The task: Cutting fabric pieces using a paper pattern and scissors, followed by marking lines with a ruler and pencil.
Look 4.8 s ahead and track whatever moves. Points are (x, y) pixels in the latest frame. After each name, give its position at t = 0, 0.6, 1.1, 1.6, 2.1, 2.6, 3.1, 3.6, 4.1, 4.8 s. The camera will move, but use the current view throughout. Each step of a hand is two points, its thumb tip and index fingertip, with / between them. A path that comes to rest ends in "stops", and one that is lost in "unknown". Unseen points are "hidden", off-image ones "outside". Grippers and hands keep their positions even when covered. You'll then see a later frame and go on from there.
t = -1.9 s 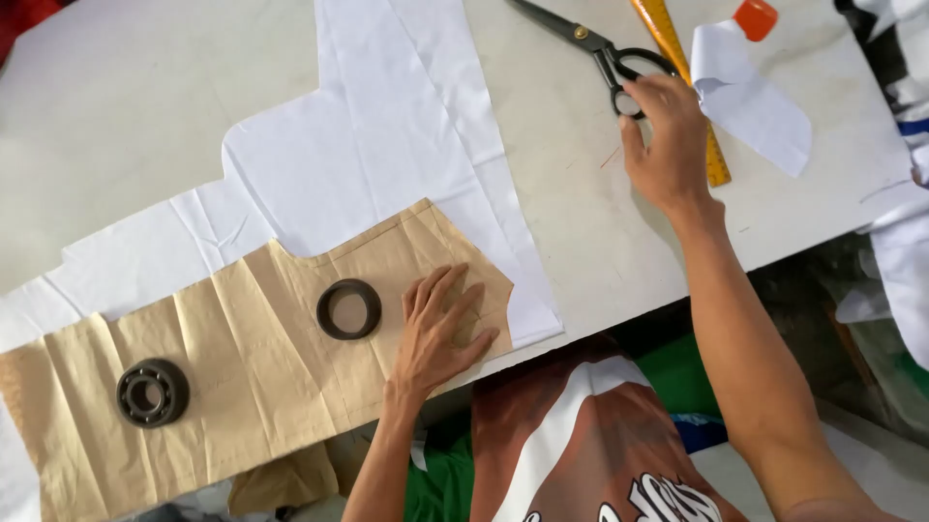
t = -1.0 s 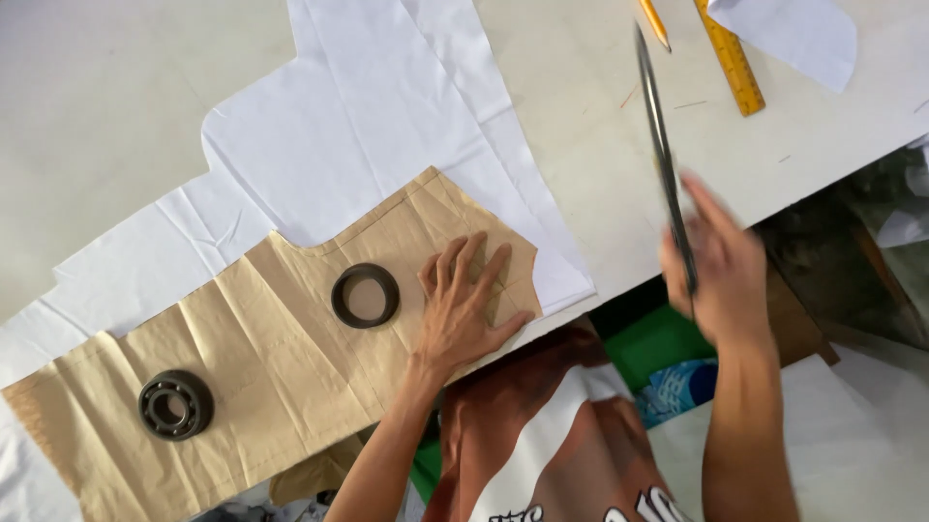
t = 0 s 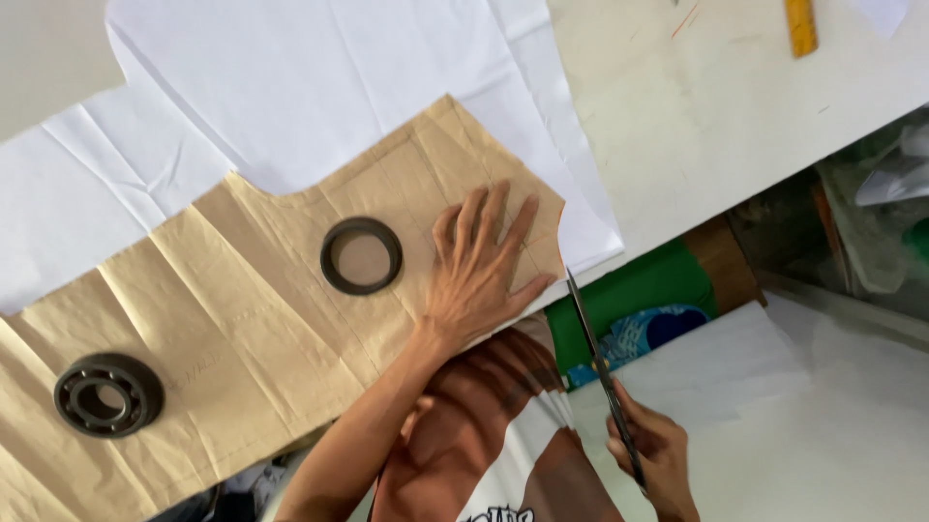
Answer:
black tailor's scissors: (605, 377) (645, 340) (611, 404) (605, 373) (597, 363) (592, 366) (582, 353) (572, 347) (558, 337) (535, 323)
left hand: (555, 274)/(534, 202) (552, 276)/(531, 203) (550, 271)/(530, 205) (542, 266)/(530, 207) (544, 265)/(529, 204) (544, 265)/(532, 202) (548, 266)/(533, 205) (547, 266)/(547, 212) stops
right hand: (603, 436)/(618, 378) (648, 411)/(652, 346) (614, 466)/(619, 407) (608, 439)/(609, 374) (595, 425)/(605, 363) (590, 431)/(605, 369) (580, 419)/(591, 360) (565, 413)/(582, 356) (545, 404)/(568, 350) (507, 384)/(545, 337)

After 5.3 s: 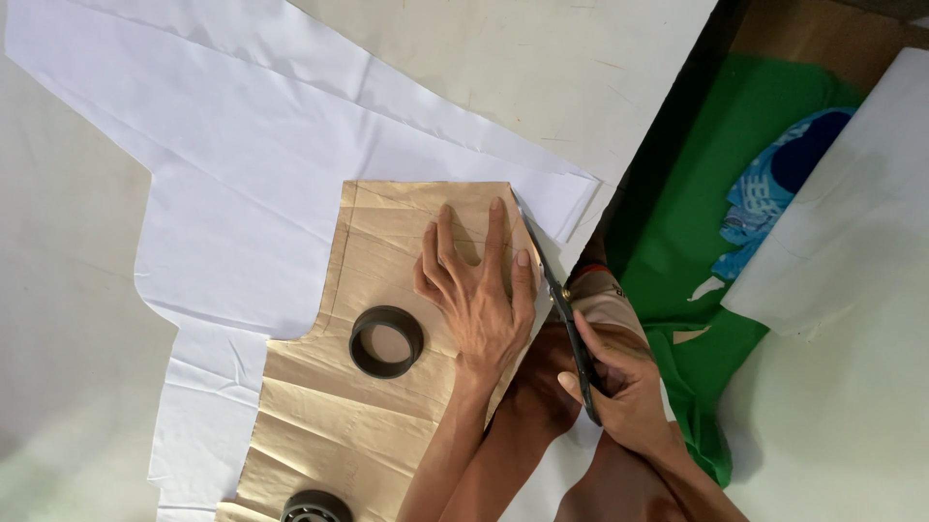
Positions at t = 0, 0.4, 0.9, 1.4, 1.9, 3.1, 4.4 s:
black tailor's scissors: (562, 302) (556, 303) (736, 324) (761, 55) outside outside outside
left hand: (521, 252)/(497, 203) (520, 252)/(496, 204) (513, 254)/(492, 206) (525, 254)/(481, 214) (527, 253)/(487, 212) (539, 261)/(499, 226) (537, 257)/(498, 230)
right hand: (559, 371)/(571, 310) (555, 373)/(570, 310) (779, 411)/(767, 335) (876, 36)/(789, 26) outside outside outside

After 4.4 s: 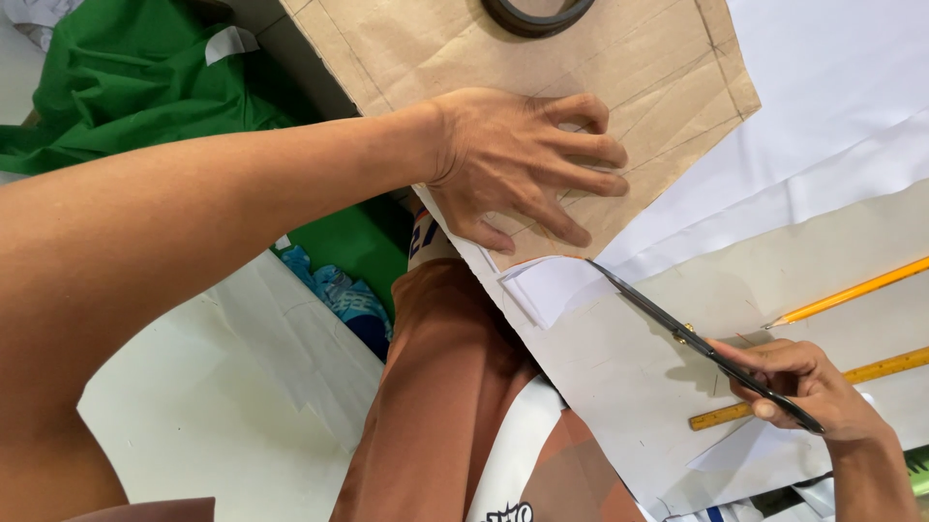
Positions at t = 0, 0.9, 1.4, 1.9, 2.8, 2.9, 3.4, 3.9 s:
black tailor's scissors: (697, 341) (699, 338) (706, 336) (688, 371) (542, 386) (530, 369) (485, 362) (483, 351)
left hand: (511, 245)/(578, 240) (509, 244)/(576, 240) (507, 244)/(574, 240) (523, 250)/(594, 245) (524, 239)/(603, 233) (518, 236)/(602, 218) (607, 197)/(630, 195) (605, 220)/(695, 155)
right hand: (753, 408)/(711, 343) (755, 403)/(712, 338) (753, 408)/(722, 335) (719, 444)/(705, 377) (508, 446)/(550, 402) (473, 426)/(536, 390) (428, 422)/(485, 385) (427, 401)/(483, 373)

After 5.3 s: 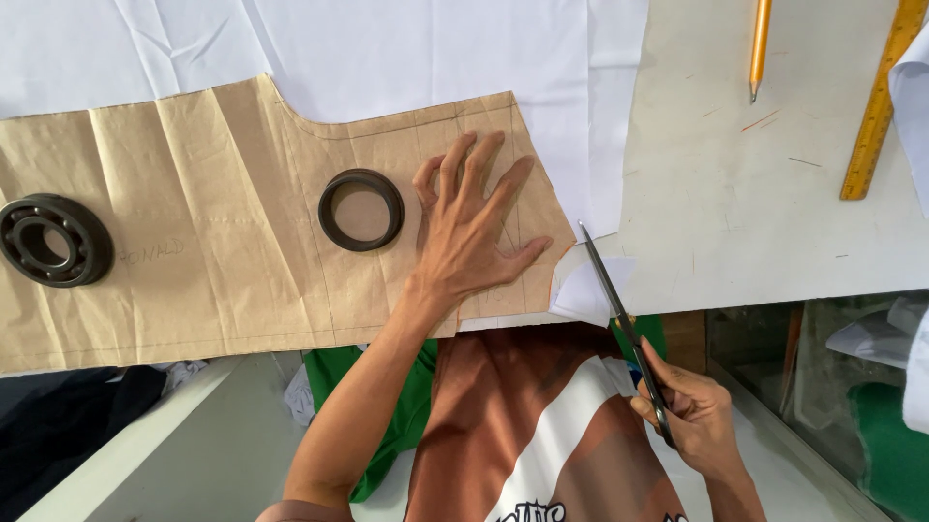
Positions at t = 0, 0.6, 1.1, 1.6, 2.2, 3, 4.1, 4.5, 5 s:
black tailor's scissors: (629, 331) (624, 319) (623, 314) (619, 306) (609, 293) (601, 273) (601, 265) (598, 261) (592, 244)
left hand: (551, 237)/(529, 167) (550, 235)/(529, 167) (550, 235)/(529, 164) (551, 237)/(523, 152) stops
right hand: (634, 401)/(646, 340) (629, 391)/(642, 330) (634, 385)/(641, 327) (625, 377)/(638, 317) (616, 366)/(628, 306) (605, 345)/(617, 282) (606, 336)/(614, 275) (603, 337)/(617, 275) (594, 317)/(604, 253)

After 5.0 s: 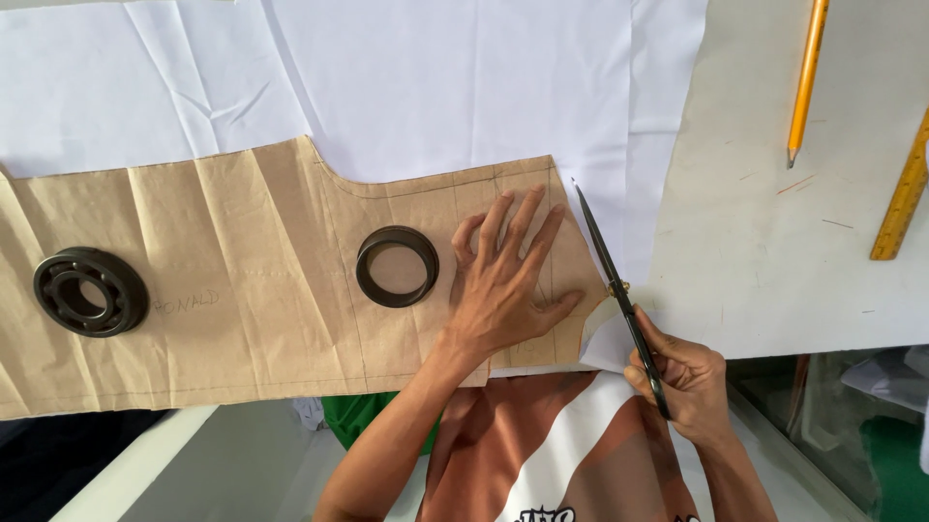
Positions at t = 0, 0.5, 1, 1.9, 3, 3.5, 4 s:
black tailor's scissors: (623, 299) (619, 288) (621, 284) (619, 277) (625, 262) (694, 213) (713, 141)
left hand: (581, 291)/(559, 211) (584, 288)/(559, 210) (581, 289)/(557, 212) (580, 287)/(558, 215) (534, 210)/(545, 192) (521, 208)/(526, 185) (516, 211)/(528, 186)
right hand: (625, 372)/(636, 309) (629, 370)/(636, 304) (630, 362)/(637, 298) (630, 361)/(636, 290) (641, 342)/(643, 276) (767, 266)/(721, 211) (812, 166)/(732, 136)

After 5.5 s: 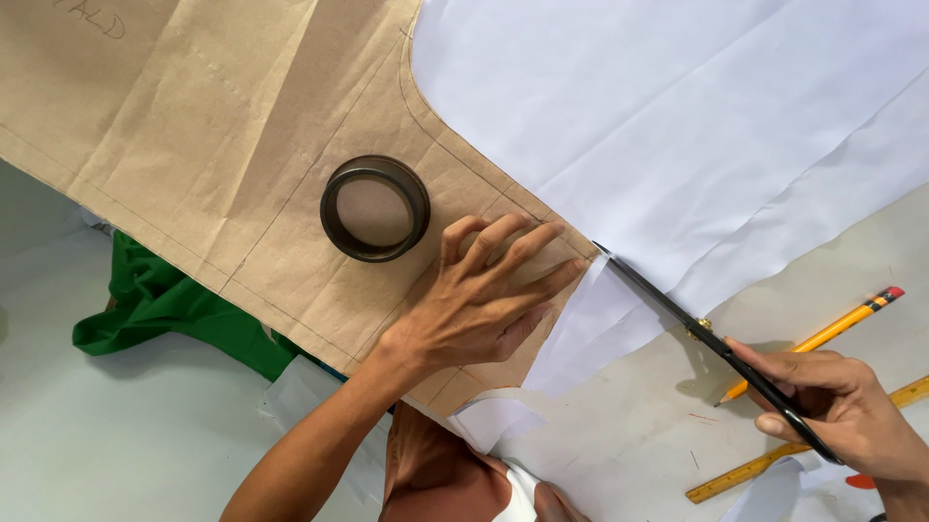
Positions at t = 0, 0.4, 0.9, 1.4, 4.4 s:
black tailor's scissors: (710, 339) (709, 341) (702, 335) (693, 325) hidden
left hand: (552, 294)/(579, 266) (548, 291)/(580, 265) (550, 291)/(581, 265) (550, 299)/(574, 266) (491, 284)/(489, 237)
right hand: (755, 421)/(735, 342) (751, 427)/(736, 348) (743, 423)/(730, 342) (735, 413)/(722, 332) unknown

